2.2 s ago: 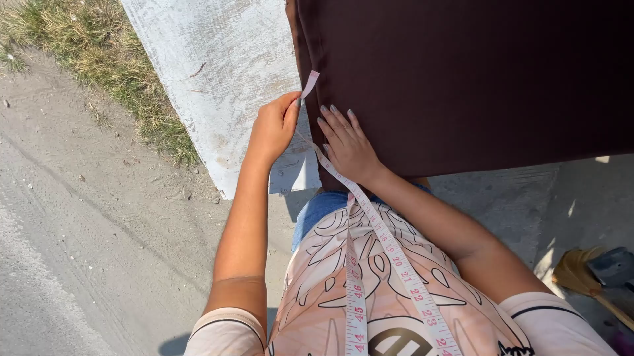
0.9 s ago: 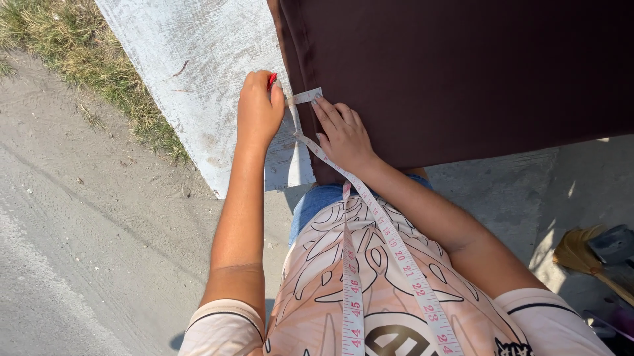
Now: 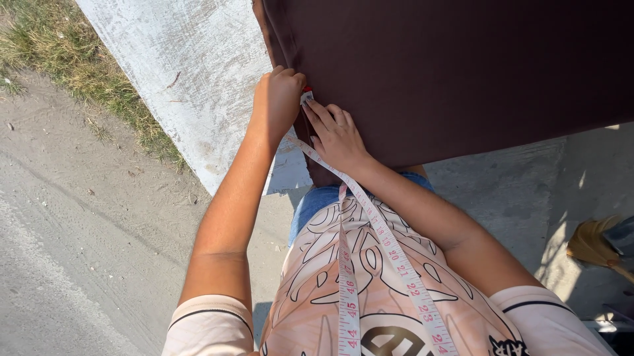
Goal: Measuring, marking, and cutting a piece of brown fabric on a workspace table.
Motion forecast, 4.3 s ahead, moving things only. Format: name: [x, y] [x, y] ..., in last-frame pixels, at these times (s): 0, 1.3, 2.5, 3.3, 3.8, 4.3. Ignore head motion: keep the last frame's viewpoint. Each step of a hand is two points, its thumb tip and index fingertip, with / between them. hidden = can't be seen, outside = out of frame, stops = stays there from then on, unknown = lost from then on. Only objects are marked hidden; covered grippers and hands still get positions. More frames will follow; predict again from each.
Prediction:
brown fabric garment: [446, 74] [446, 74] [446, 74] [446, 74] [507, 63] [501, 66]
pink and white measuring tape: [365, 201] [424, 198] [494, 228] [545, 208] [545, 236] [545, 236]
red marking pen: [307, 90] [262, 135] hidden [267, 192] [283, 86] [265, 97]
left hand: [294, 91]/[297, 92] [267, 143]/[270, 143] [354, 244]/[355, 242] [270, 179]/[272, 182] [293, 83]/[288, 86] [278, 99]/[271, 92]
right hand: [315, 136]/[303, 107] [418, 181]/[418, 197] [519, 142]/[516, 140] [517, 151]/[513, 145] [525, 166]/[513, 153] [524, 159]/[512, 149]

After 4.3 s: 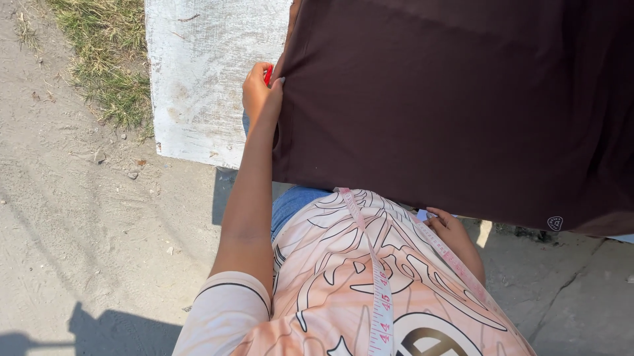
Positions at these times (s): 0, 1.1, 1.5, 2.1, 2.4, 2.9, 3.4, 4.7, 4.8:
brown fabric garment: [456, 109] [436, 121] [442, 115] [413, 118] stops
pink and white measuring tape: [446, 255] [446, 255] [446, 255] [404, 234] [350, 200] [291, 201] [309, 183] [315, 180] [315, 181]
red marking pen: [267, 75] [262, 145] [273, 107] [292, 148] [283, 126] [265, 84] [274, 91] [282, 82] [283, 82]
left hand: [278, 82]/[274, 74] [266, 148]/[261, 143] [278, 107]/[279, 104] [300, 150]/[305, 149] [316, 141]/[328, 151] [283, 86]/[285, 92] [285, 100]/[286, 102] [284, 86]/[280, 93] [284, 87]/[279, 93]
right hand: [432, 217]/[426, 209] [420, 191]/[416, 182] [410, 214]/[435, 228] [407, 184]/[379, 200] [327, 168]/[328, 161] [272, 193]/[272, 190] [304, 131]/[306, 119] [300, 123]/[293, 107] [301, 123]/[294, 107]

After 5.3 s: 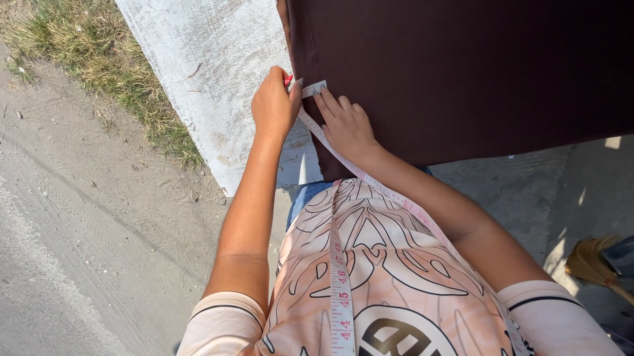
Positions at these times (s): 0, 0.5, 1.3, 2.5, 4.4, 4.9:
brown fabric garment: [461, 79] [461, 79] [461, 79] [461, 79] outside outside
pink and white measuring tape: [369, 180] [368, 181] [386, 197] [578, 232] stops
red marking pen: [288, 80] [282, 80] [272, 80] [246, 43] outside outside
left hand: [300, 85]/[286, 86] [295, 85]/[295, 94] [274, 82]/[269, 67] [252, 57]/[246, 25] [290, 29]/[283, 39] [284, 38]/[274, 38]
right hand: [326, 126]/[316, 96] [323, 123]/[316, 93] [319, 133]/[307, 113] [505, 198]/[501, 196] outside outside

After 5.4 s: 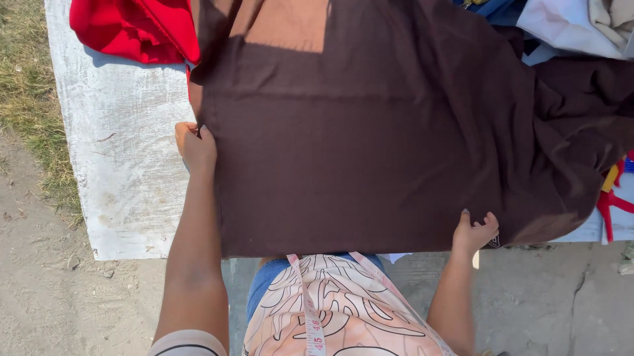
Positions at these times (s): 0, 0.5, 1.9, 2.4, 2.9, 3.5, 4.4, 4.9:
brown fabric garment: [396, 143] [396, 145] [419, 155] [387, 100] [483, 115] [412, 155] [425, 156] [405, 166]
left hand: [205, 129]/[194, 129] [213, 122]/[205, 125] [215, 160]/[208, 160] unknown
right hand: [465, 211]/[488, 214] [436, 132]/[441, 119] [391, 156]/[391, 131] [571, 98]/[573, 74] unknown

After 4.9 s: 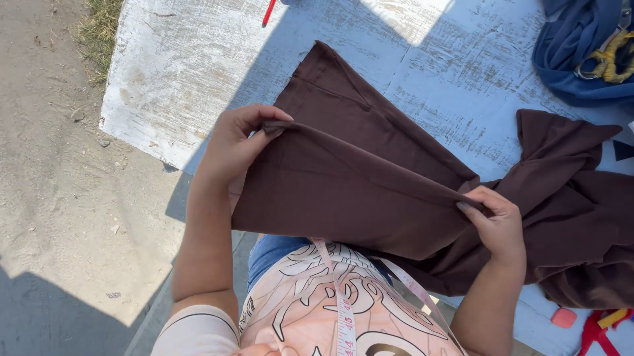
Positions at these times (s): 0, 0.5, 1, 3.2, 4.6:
brown fabric garment: [436, 203] [434, 185] [439, 187] [493, 325] [484, 164]
left hand: [274, 129]/[288, 122] [315, 51]/[322, 47] [314, 47]/[322, 43] [139, 138]/[151, 118] [317, 145]/[303, 136]
right hand: [459, 204]/[458, 202] [440, 141]/[438, 140] [440, 142]/[442, 142] outside [427, 234]/[417, 231]

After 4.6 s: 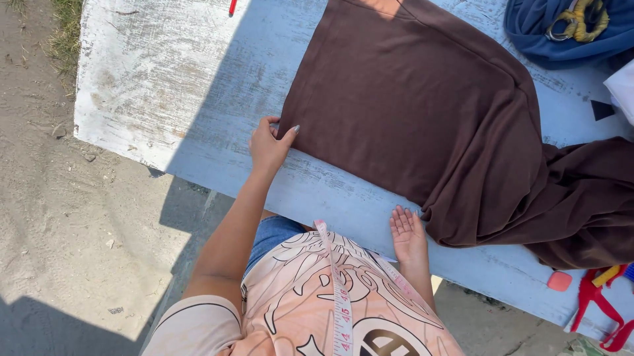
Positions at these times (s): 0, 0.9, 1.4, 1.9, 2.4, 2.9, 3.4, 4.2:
brown fabric garment: [461, 133] [443, 145] [424, 145] [390, 132] [388, 127] [408, 130] [409, 130] [413, 113]
left hand: [295, 133]/[280, 126] [270, 137]/[267, 139] [270, 146]/[265, 143] [281, 149]/[274, 140] [261, 137]/[257, 133] [272, 140]/[266, 135] [266, 135]/[264, 129] [264, 143]/[259, 135]
right hand: [414, 212]/[405, 211] [416, 206]/[416, 211] [382, 203]/[380, 210] [273, 151]/[277, 133] [347, 159]/[347, 151] [412, 181]/[413, 185] [417, 187]/[416, 191] [342, 7]/outside

